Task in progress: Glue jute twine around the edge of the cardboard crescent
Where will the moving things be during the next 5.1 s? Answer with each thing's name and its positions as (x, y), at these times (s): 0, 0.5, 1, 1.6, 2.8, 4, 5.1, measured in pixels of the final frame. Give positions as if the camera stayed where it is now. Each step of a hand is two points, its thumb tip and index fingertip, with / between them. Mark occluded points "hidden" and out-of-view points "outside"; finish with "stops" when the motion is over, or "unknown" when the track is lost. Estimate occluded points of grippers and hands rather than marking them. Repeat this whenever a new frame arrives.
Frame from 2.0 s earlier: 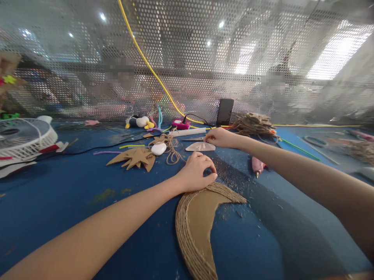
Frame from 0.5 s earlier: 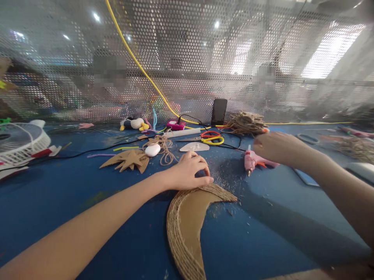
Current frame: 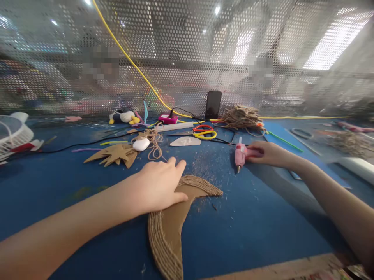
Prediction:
twine-edged cardboard crescent: (171, 216) (176, 210) (198, 195) (198, 197) (198, 197) (198, 197) (194, 195)
pink hot glue gun: (242, 154) (239, 140) (237, 140) (224, 148) (220, 152) (222, 152) (227, 147)
left hand: (185, 194)/(181, 172) (183, 177)/(179, 177) (194, 168)/(188, 169) (192, 167)/(191, 169) (194, 167)/(194, 171) (193, 170)/(192, 172) (196, 175)/(204, 167)
right hand: (245, 158)/(251, 155) (242, 147)/(244, 143) (233, 151)/(242, 144) (225, 157)/(234, 158) (226, 157)/(228, 159) (232, 154)/(227, 155) (228, 154)/(232, 139)

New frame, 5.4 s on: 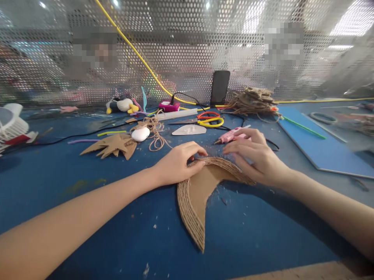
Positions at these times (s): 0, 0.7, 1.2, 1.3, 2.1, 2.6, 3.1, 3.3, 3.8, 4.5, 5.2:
left hand: (203, 163)/(208, 158) (203, 164)/(204, 166) (204, 162)/(204, 165) (204, 163)/(204, 165) (204, 162)/(204, 165) (204, 162)/(204, 165) (202, 164)/(208, 167) (200, 166)/(209, 170) (202, 166)/(210, 169) (201, 166)/(209, 170) (201, 166)/(204, 160)
right hand: (236, 154)/(224, 154) (232, 168)/(220, 168) (231, 167)/(219, 168) (230, 168)/(219, 168) (227, 170)/(215, 168) (228, 168)/(215, 166) (228, 167)/(215, 164) (235, 163)/(224, 162) (233, 167)/(219, 165) (233, 166)/(221, 163) (237, 146)/(232, 143)

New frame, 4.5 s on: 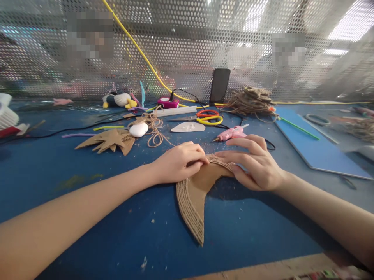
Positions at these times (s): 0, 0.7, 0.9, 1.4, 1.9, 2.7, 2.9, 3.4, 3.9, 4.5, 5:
left hand: (199, 162)/(208, 167) (199, 163)/(203, 157) (198, 163)/(202, 157) (198, 165)/(202, 158) (199, 168)/(203, 159) stops
right hand: (231, 163)/(220, 160) (236, 143)/(231, 141) (241, 138)/(235, 135) (232, 145)/(222, 143) (230, 142)/(230, 144) (236, 137)/(233, 136) (234, 141)/(228, 139) (235, 140)/(225, 136) (236, 140)/(228, 138) (232, 145)/(235, 147) (235, 142)/(230, 141)

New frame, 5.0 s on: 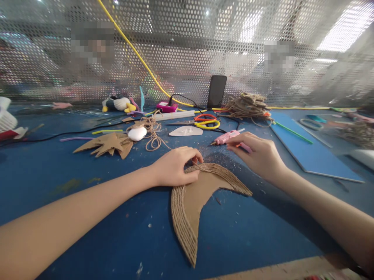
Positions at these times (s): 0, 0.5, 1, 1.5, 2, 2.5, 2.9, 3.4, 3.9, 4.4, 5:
twine-edged cardboard crescent: (195, 194) (195, 193) (195, 194) (195, 194) (195, 194) (195, 193) (196, 185) (198, 189) stops
pink hot glue gun: (230, 137) (230, 137) (230, 137) (230, 137) (234, 135) (243, 125) (247, 125) (240, 129) (242, 131) (230, 143) (230, 143)
left hand: (196, 173)/(200, 164) (196, 173)/(200, 165) (196, 172)/(200, 166) (196, 173)/(200, 166) (196, 173)/(200, 167) (196, 172)/(200, 166) (194, 164)/(196, 159) (195, 167)/(197, 160) (194, 162)/(194, 164) (197, 159)/(197, 161) (201, 158)/(198, 160)
right hand: (231, 146)/(226, 145) (231, 145)/(232, 146) (230, 145)/(237, 153) (235, 141)/(240, 145) (235, 142)/(245, 143) (249, 134)/(250, 127) (246, 134)/(252, 128) (240, 139)/(248, 135) (239, 141)/(250, 141) (235, 147)/(240, 150) (237, 145)/(239, 149)

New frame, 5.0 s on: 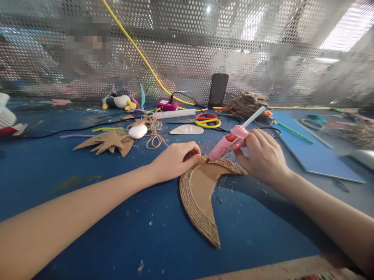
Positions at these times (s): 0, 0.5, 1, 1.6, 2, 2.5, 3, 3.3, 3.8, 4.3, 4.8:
pink hot glue gun: (232, 142) (232, 143) (232, 144) (232, 144) (229, 145) (228, 146) (231, 146) (233, 145) (232, 152) (248, 143) (242, 134)
left hand: (202, 156)/(199, 159) (204, 157)/(199, 159) (203, 157)/(197, 159) (202, 158)/(197, 160) (203, 158)/(198, 159) (203, 157)/(198, 159) (203, 158)/(197, 160) (202, 158)/(197, 160) (198, 162)/(197, 163) (194, 171)/(197, 165) (199, 168)/(203, 165)
right hand: (239, 144)/(240, 148) (241, 144)/(237, 140) (242, 142)/(237, 140) (242, 142)/(238, 141) (240, 142)/(234, 141) (238, 142)/(234, 141) (242, 141)/(237, 141) (243, 141)/(238, 141) (239, 146)/(229, 137) (248, 140)/(246, 123) (242, 143)/(248, 129)

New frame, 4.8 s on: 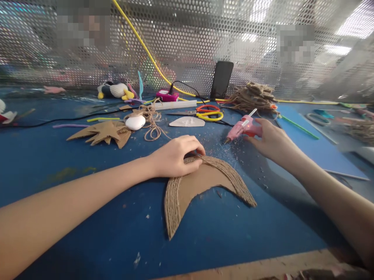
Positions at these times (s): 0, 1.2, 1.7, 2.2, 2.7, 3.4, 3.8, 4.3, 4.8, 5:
pink hot glue gun: (244, 128) (234, 135) stops
left hand: (199, 162)/(203, 158) (197, 161)/(199, 164) stops
right hand: (244, 137)/(251, 123) (233, 163)/(229, 173) (229, 159)/(223, 169) (227, 157)/(221, 168) (227, 157)/(220, 165) (231, 158)/(212, 165) (225, 159)/(210, 165) (231, 151)/(228, 147) (240, 140)/(238, 134) (236, 142)/(229, 139)

